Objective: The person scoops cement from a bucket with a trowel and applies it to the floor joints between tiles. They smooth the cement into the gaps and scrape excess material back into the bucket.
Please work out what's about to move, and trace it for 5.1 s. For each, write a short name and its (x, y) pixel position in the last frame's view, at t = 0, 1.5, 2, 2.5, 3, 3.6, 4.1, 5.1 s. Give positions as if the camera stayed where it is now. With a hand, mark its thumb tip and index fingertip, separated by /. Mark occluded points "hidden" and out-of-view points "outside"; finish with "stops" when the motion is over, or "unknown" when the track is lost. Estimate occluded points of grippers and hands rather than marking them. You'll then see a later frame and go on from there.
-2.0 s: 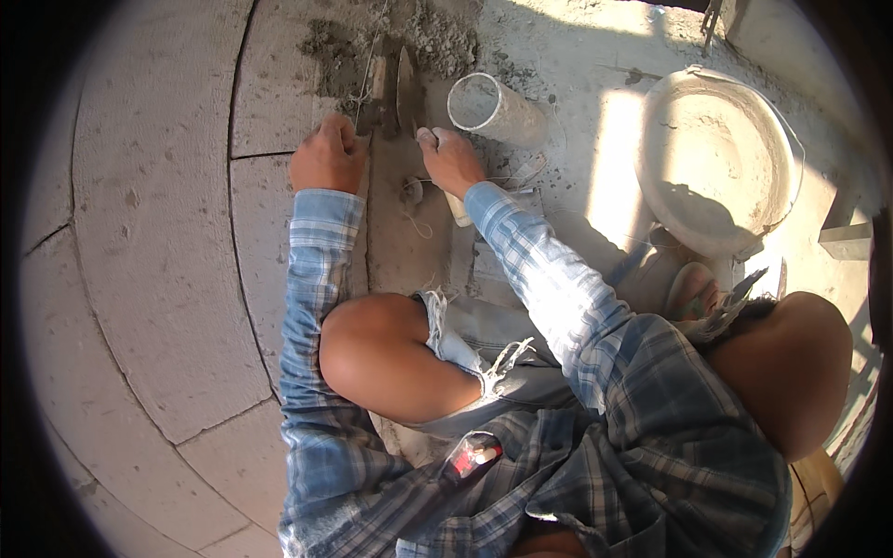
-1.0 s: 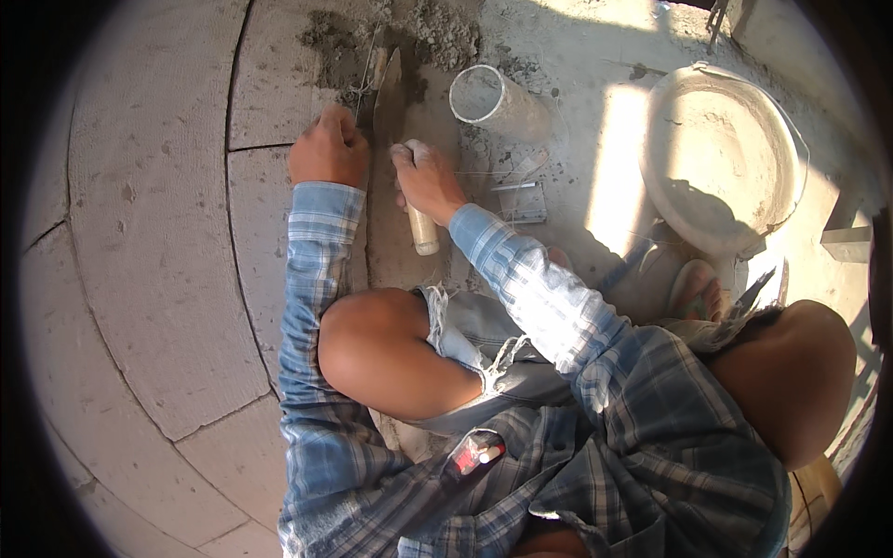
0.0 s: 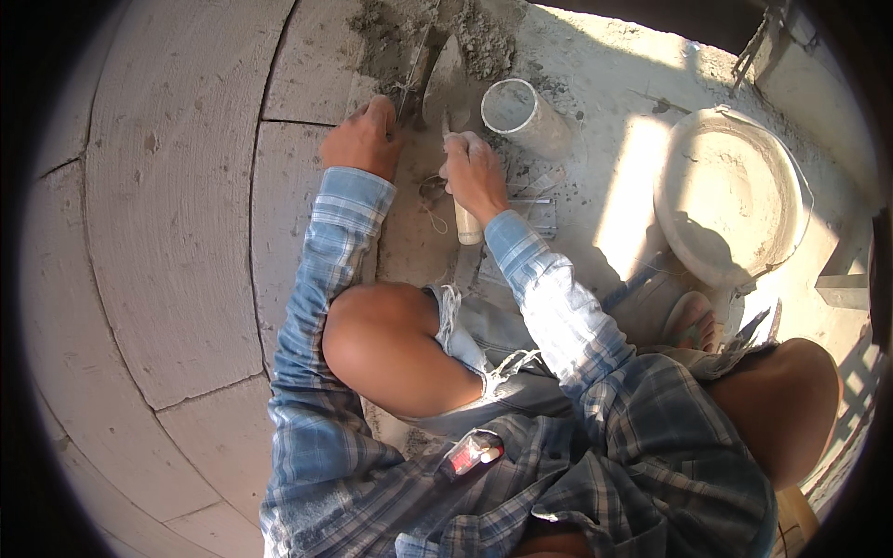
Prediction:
pointed trowel with wooden handle: (452, 137) (460, 133) (464, 139) (465, 145) (446, 136) (455, 117) (447, 127) (448, 127)
right hand: (451, 137)/(449, 152) (459, 149)/(470, 155) (461, 152)/(475, 153) (462, 160)/(475, 159) (456, 142)/(453, 157) (462, 121)/(457, 138) (458, 126)/(454, 148) (451, 128)/(462, 140)

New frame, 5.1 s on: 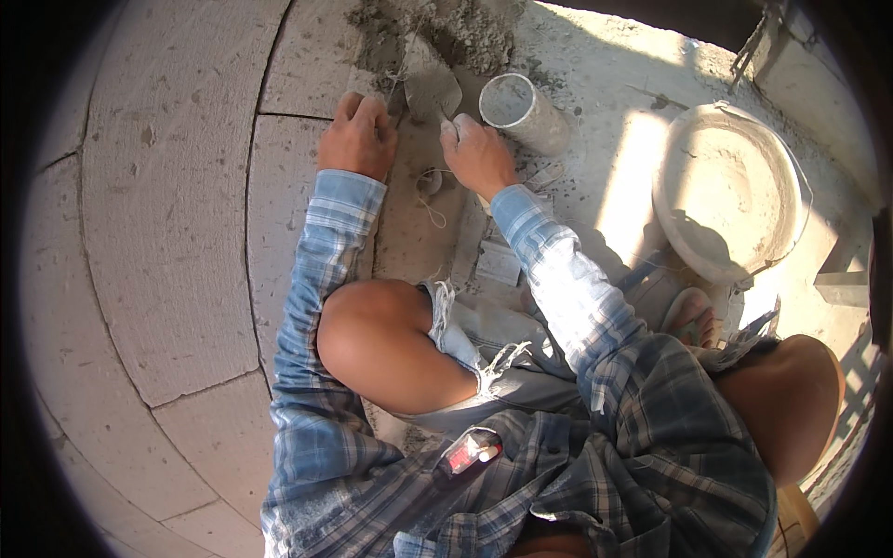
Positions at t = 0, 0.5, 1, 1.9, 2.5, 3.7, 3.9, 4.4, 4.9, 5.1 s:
pointed trowel with wooden handle: (446, 120) (452, 136) (491, 89) (452, 65) (592, 5) (528, 57) (489, 63) (443, 93) (493, 45) (549, 23)
left hand: (382, 123)/(378, 120) (402, 123)/(387, 113) (404, 131)/(394, 122) (403, 137)/(398, 131) (539, 330)/(540, 257) (489, 313)/(507, 283) (491, 337)/(510, 308) (486, 365)/(519, 329) (487, 387)/(516, 342) (486, 389)/(518, 346)
right hand: (450, 122)/(460, 133) (449, 146)/(453, 156) (466, 103)/(479, 103) (432, 75)/(451, 63) (562, 3)/outside (508, 48)/(519, 46) (474, 59)/(486, 57) (415, 101)/(439, 91) (469, 43)/(483, 38) (531, 12)/(536, 15)

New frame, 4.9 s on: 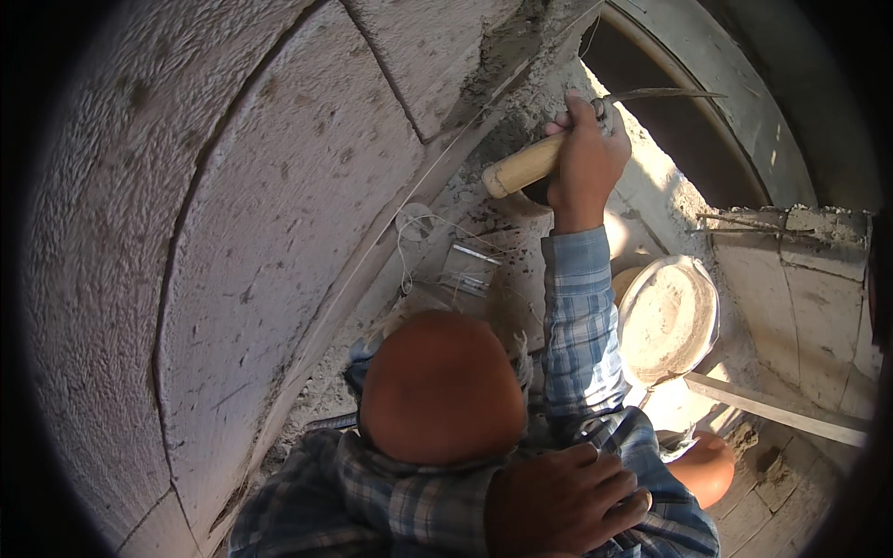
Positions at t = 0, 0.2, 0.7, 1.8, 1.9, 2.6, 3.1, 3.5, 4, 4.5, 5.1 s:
pointed trowel with wooden handle: (589, 123) (661, 159) (632, 187) (636, 193) (637, 197) (661, 177) (751, 228) (575, 324) (443, 193) (422, 141) (447, 103)
left hand: (613, 532)/(640, 505) (612, 533)/(641, 507) (618, 523)/(637, 496) (603, 544)/(633, 497) (602, 543)/(633, 498) (621, 490)/(653, 436) (683, 440)/(665, 401) (549, 506)/(540, 492) outside/(423, 547) outside/(411, 544) (431, 555)/(411, 535)
right hand: (569, 100)/(578, 102) (659, 138)/(651, 134) (628, 163)/(622, 154) (633, 170)/(629, 163) (631, 171)/(626, 164) (643, 158)/(645, 155) (720, 205)/(705, 209) (570, 329)/(548, 336) (432, 193)/(409, 216) (415, 157)/(405, 176) (463, 102)/(422, 147)

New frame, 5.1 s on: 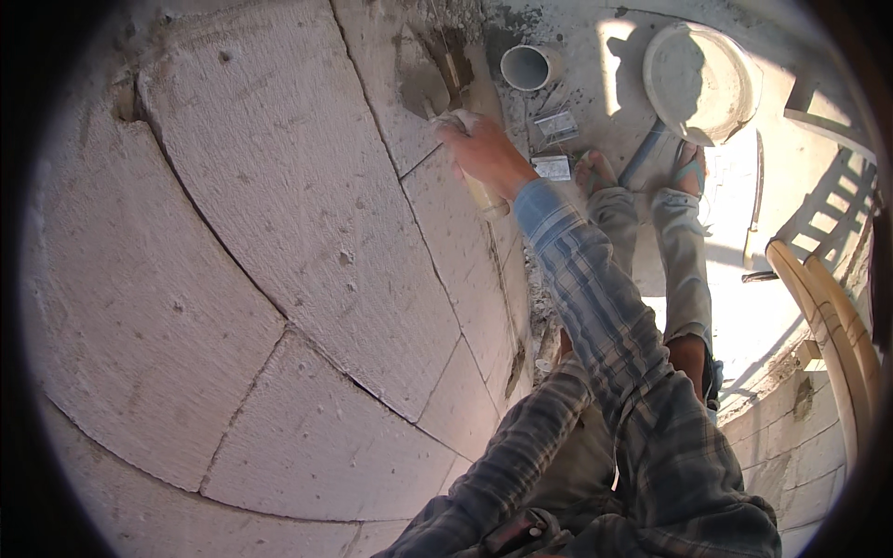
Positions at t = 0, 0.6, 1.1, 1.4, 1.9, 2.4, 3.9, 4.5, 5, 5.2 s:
pointed trowel with wooden handle: (442, 123) (463, 118) (698, 134) (783, 148) (758, 74) (777, 69) (611, 370) (604, 324) (604, 336) (614, 340)
white bucket of dry cement: (700, 84) (700, 84) (700, 84) (700, 84) (700, 84) (700, 79) (605, 350) (610, 344) stops
dark bucket of wet mortar: hidden hidden hidden hidden (615, 364) (615, 364) (615, 364) (619, 363) (634, 377) (633, 378)
left hand: (612, 324)/(599, 314) (609, 326)/(595, 317) (613, 317)/(600, 313) (626, 319)/(613, 319) (682, 330)/(671, 329) (647, 374)/(652, 369) (644, 379)/(651, 374) (632, 376)/(642, 365) (647, 391)/(659, 379) (659, 393)/(662, 393)
right hand: (445, 127)/(455, 137) (455, 131)/(461, 134) (681, 157)/(688, 150) (784, 174)/(788, 157) (761, 87)/(763, 84) (764, 66)/(760, 64) (607, 370)/(605, 367) (620, 332)/(614, 328) (613, 339)/(609, 331) (626, 346)/(623, 336)

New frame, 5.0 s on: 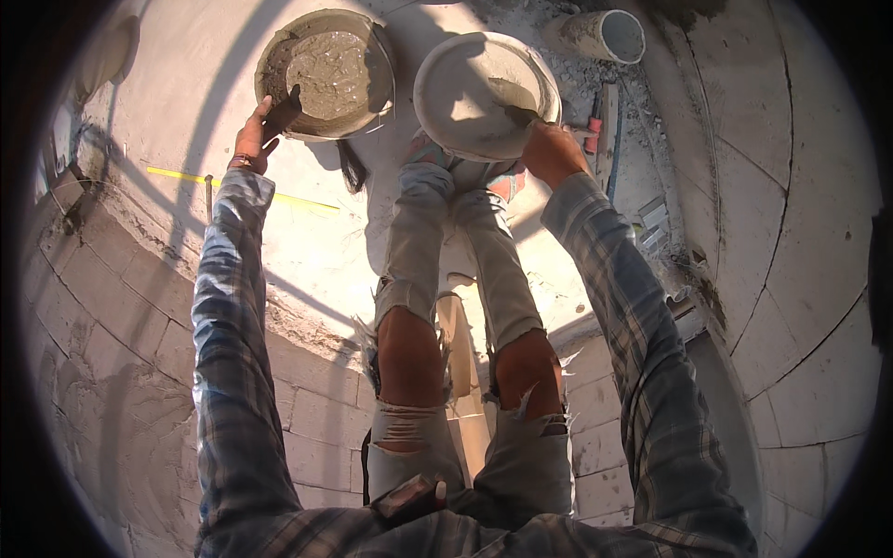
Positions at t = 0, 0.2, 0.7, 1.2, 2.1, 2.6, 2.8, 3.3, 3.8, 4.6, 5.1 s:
pointed trowel with wooden handle: (530, 120) (519, 137) (585, 165) (586, 141) (678, 39) (509, 139) (572, 152) (705, 95) (690, 38) (697, 40) (646, 124)
left hand: (270, 100)/(268, 112) (296, 153)/(269, 145) (442, 336)/(425, 320) (444, 341)/(425, 327) (441, 324)/(432, 321) (441, 324)/(430, 321) (435, 321)/(424, 318) (585, 221)/(575, 192) (601, 178)/(620, 142) (596, 274)/(611, 260) (576, 278)/(601, 261)
right hand: (531, 146)/(539, 140) (509, 161)/(514, 152) (620, 166)/(606, 168) (599, 155)/(602, 145) (666, 60)/(666, 77) (521, 156)/(526, 152) (595, 155)/(591, 164) (716, 126)/(719, 111) (707, 53)/(712, 54) (703, 63)/(697, 64) (650, 151)/(660, 139)

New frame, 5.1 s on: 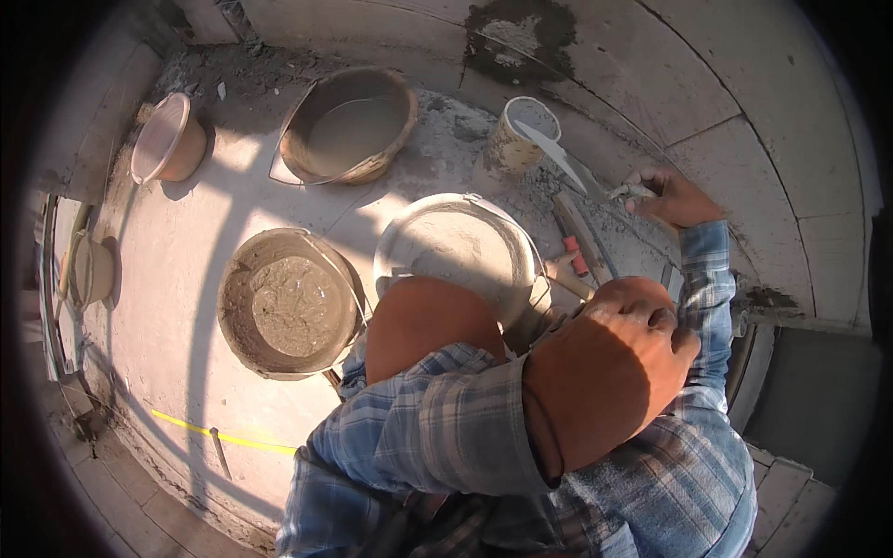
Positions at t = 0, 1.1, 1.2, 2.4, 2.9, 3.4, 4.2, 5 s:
pointed trowel with wooden handle: (603, 190) (562, 275) stops
small flat wooden strip: hidden (652, 415) (642, 431) (761, 254) (707, 108) (656, 57) (663, 117) (639, 139)
left hand: (653, 384)/(666, 341) (363, 41)/(337, 23) (346, 28)/(320, 16) (417, 23)/(408, 32) (551, 81)/(537, 87) (446, 12)/(440, 24) (506, 53)/(507, 60) (504, 36)/(502, 46)
right hand: (625, 209)/(624, 193) (647, 417)/(650, 413) (636, 428)/(639, 426) (760, 262)/(751, 268) (713, 117)/(698, 121) (653, 61)/(649, 66) (661, 116)/(653, 126) (644, 144)/(630, 146)

